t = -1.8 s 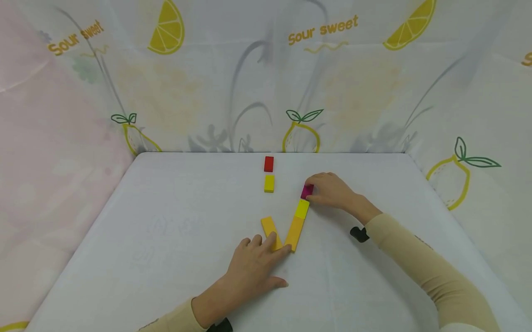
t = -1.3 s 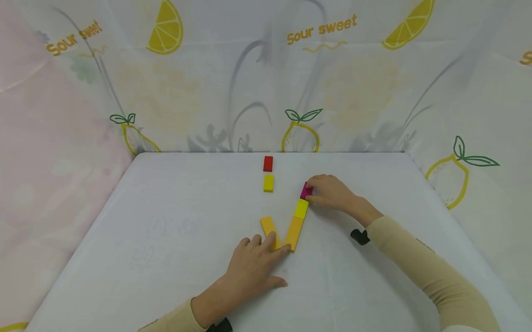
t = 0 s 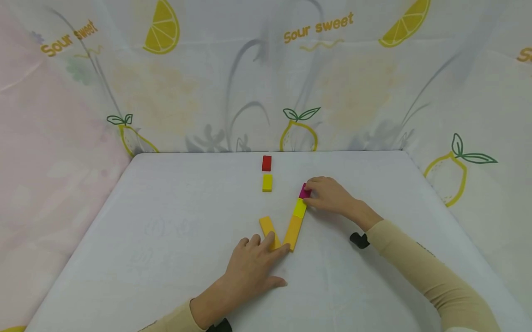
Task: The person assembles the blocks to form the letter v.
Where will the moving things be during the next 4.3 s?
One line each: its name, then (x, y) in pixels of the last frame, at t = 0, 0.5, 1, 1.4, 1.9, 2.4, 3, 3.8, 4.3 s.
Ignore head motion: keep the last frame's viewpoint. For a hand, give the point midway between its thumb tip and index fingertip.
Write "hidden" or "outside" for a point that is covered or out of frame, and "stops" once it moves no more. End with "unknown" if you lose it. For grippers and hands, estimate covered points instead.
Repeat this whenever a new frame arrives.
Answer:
left hand: (284, 268) (284, 268) (285, 268) (284, 268) (284, 266) (281, 263) (275, 238) (258, 205) (257, 195)

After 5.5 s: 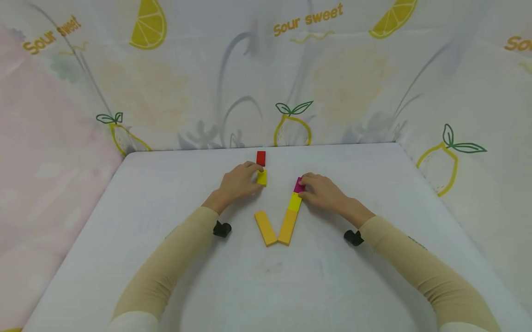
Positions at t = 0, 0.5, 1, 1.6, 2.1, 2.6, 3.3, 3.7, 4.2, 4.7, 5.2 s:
small yellow block: (262, 177) (261, 178) (262, 178) (261, 179) (261, 180) (257, 183) (255, 187) (255, 191) (256, 197) (256, 200) (256, 202)
left hand: (257, 179) (258, 181) (258, 182) (258, 184) (257, 184) (253, 187) (251, 192) (251, 195) (252, 201) (251, 206) (251, 207)

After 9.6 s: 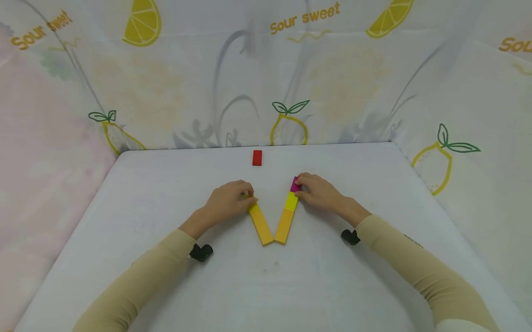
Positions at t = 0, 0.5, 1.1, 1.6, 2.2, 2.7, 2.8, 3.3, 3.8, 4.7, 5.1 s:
left hand: (249, 201) (247, 186) (245, 171) (246, 167) (248, 162) (253, 160) (252, 160) (253, 160) (253, 161) (256, 164) (253, 165)

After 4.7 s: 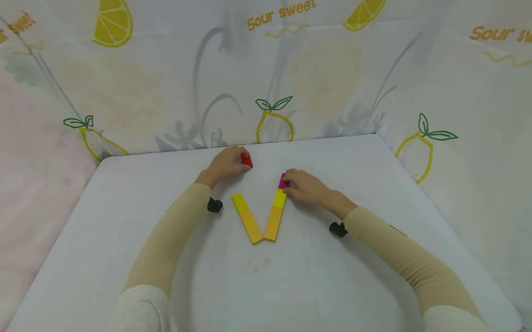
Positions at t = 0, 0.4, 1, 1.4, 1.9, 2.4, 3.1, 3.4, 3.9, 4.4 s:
small red block: (246, 160) (244, 162) (241, 166) (235, 169) (235, 172) (232, 176) (231, 182) stops
left hand: (243, 163) (240, 165) (237, 170) (232, 173) (232, 177) (229, 181) (228, 187) stops

